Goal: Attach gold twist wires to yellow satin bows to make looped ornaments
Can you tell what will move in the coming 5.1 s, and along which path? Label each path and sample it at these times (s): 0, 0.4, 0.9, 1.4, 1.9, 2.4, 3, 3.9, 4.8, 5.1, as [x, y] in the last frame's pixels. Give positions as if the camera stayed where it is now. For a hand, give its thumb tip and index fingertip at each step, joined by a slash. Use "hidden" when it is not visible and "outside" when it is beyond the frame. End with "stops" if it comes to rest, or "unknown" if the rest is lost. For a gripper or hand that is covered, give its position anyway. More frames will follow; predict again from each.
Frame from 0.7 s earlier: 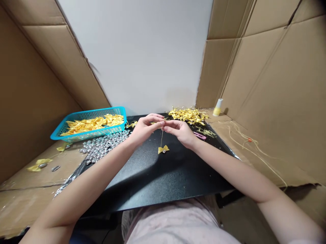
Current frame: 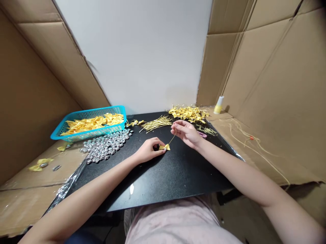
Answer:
yellow satin bow: [165, 147] [164, 151] [159, 140] [159, 145] [161, 147] [161, 145] [161, 145] [167, 148] stops
gold twist wire: [172, 140] [171, 140] [167, 143] [170, 143] [171, 146] [171, 145] [169, 148] [172, 147] [168, 151] [167, 153]
small silver bell: hidden hidden hidden hidden [165, 151] [165, 148] [164, 151] [167, 154] [168, 157] [168, 160]
left hand: [166, 151]/[166, 149] [164, 152]/[165, 152] [157, 142]/[158, 141] [161, 148]/[159, 143] [162, 151]/[162, 144] [160, 146]/[164, 138] [162, 143]/[162, 146] [169, 151]/[167, 152] [167, 149]/[164, 148] [167, 149]/[161, 150]
right hand: [174, 125]/[175, 124] [176, 124]/[177, 123] [175, 135]/[175, 134] [177, 133]/[177, 132] [176, 132]/[176, 132] [177, 132]/[176, 132] [175, 136]/[175, 136] [170, 138]/[175, 144] [170, 147]/[175, 153] [170, 147]/[176, 153]

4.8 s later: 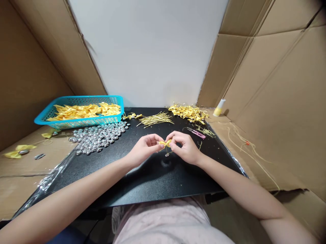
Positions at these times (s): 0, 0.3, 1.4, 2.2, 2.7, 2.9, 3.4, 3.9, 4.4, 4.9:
left hand: [167, 146]/[163, 146] [167, 146]/[160, 147] [167, 147]/[160, 147] [166, 147]/[160, 149] [163, 151]/[164, 153] [162, 149]/[162, 150] [160, 146]/[161, 147] [161, 147]/[162, 150] [161, 143]/[161, 142] [161, 143]/[162, 145]
right hand: [170, 145]/[175, 152] [170, 145]/[175, 152] [170, 145]/[176, 153] [167, 147]/[167, 152] [168, 149]/[166, 153] [170, 147]/[168, 149] [167, 145]/[166, 151] [166, 146]/[163, 152] [164, 147]/[165, 154] [168, 138]/[167, 143]

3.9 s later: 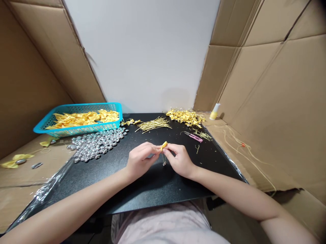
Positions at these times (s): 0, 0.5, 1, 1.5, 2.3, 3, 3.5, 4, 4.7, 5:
yellow satin bow: [164, 146] [162, 144] [163, 144] [161, 149] [169, 158] [171, 160] [169, 163] [167, 157] [166, 153] [167, 156]
gold twist wire: [163, 157] [162, 153] [163, 150] [163, 154] [169, 147] [173, 143] [173, 144] [172, 142] [172, 141] [174, 146]
small silver bell: [164, 163] [162, 161] [164, 160] [162, 161] [171, 166] [171, 163] hidden hidden hidden hidden
left hand: [159, 152]/[160, 155] [159, 148]/[159, 147] [159, 148]/[160, 150] [160, 148]/[161, 150] [168, 158]/[172, 158] [172, 160]/[173, 159] [172, 166]/[173, 162] [171, 159]/[168, 156] [168, 155]/[167, 153] [169, 159]/[168, 155]
right hand: [163, 150]/[161, 156] [162, 151]/[163, 159] [166, 142]/[165, 147] [163, 146]/[164, 149] [168, 134]/[170, 133] [175, 129]/[176, 126] [175, 128]/[177, 125] [176, 126]/[177, 128] [178, 127]/[180, 128] [177, 128]/[179, 129]

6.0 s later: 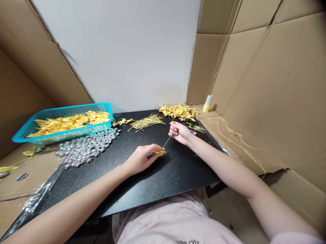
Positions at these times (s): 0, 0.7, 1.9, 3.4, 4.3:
yellow satin bow: [160, 152] [161, 157] [166, 155] [162, 156] [162, 156]
gold twist wire: [167, 141] [165, 146] [160, 145] [159, 142] [159, 142]
left hand: [160, 155]/[163, 152] [164, 171]/[164, 161] [176, 173]/[171, 164] [134, 117]/[135, 116] [142, 125]/[140, 129]
right hand: [170, 123]/[173, 125] [165, 128]/[168, 129] [154, 134]/[155, 136] [151, 124]/[150, 119] [146, 126]/[147, 124]

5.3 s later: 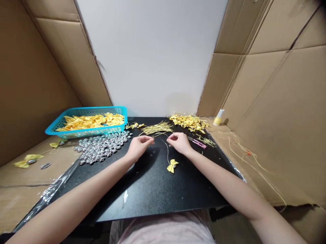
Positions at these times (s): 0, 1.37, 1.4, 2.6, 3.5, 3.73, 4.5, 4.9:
gold twist wire: [161, 134] [161, 145] [161, 145] [160, 144] [158, 145] [159, 145] [161, 143] [168, 143]
left hand: [155, 140]/[154, 141] [161, 145]/[159, 144] [161, 145]/[159, 144] [158, 143]/[158, 143] [156, 143]/[158, 140] [156, 144]/[159, 141] [159, 144]/[161, 143] [166, 156]/[162, 158]
right hand: [168, 141]/[168, 142] [159, 144]/[161, 144] [159, 144]/[161, 144] [159, 141]/[159, 141] [158, 143]/[158, 142] [160, 141]/[160, 143] [162, 142]/[161, 143] [167, 140]/[168, 143]

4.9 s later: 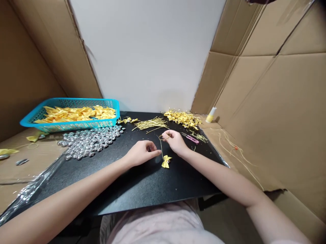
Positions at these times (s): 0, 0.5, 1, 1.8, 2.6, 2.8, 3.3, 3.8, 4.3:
yellow satin bow: [166, 161] [165, 162] [166, 155] [166, 152] [167, 149] [165, 151] [164, 157] [162, 155] [156, 140]
gold twist wire: [161, 147] [161, 144] [161, 143] [163, 142] [164, 140] [162, 141] [153, 142] [153, 139] [152, 135]
gold twist wire: [163, 138] [172, 159] [172, 155] [169, 159] [169, 157] [166, 153] [167, 156] [165, 152] [168, 145]
left hand: [160, 151]/[156, 153] [165, 161]/[164, 161] [166, 157]/[165, 161] [168, 153]/[165, 153] [168, 152]/[160, 150] [166, 152]/[158, 151] [165, 160]/[161, 159] [164, 155]/[155, 150] [157, 142]/[147, 140]
right hand: [162, 135]/[163, 138] [168, 156]/[167, 160] [169, 151]/[169, 154] [168, 151]/[169, 154] [167, 150]/[171, 155] [167, 151]/[164, 151] [167, 155]/[167, 160] [166, 151]/[167, 157] [181, 148]/[180, 153]

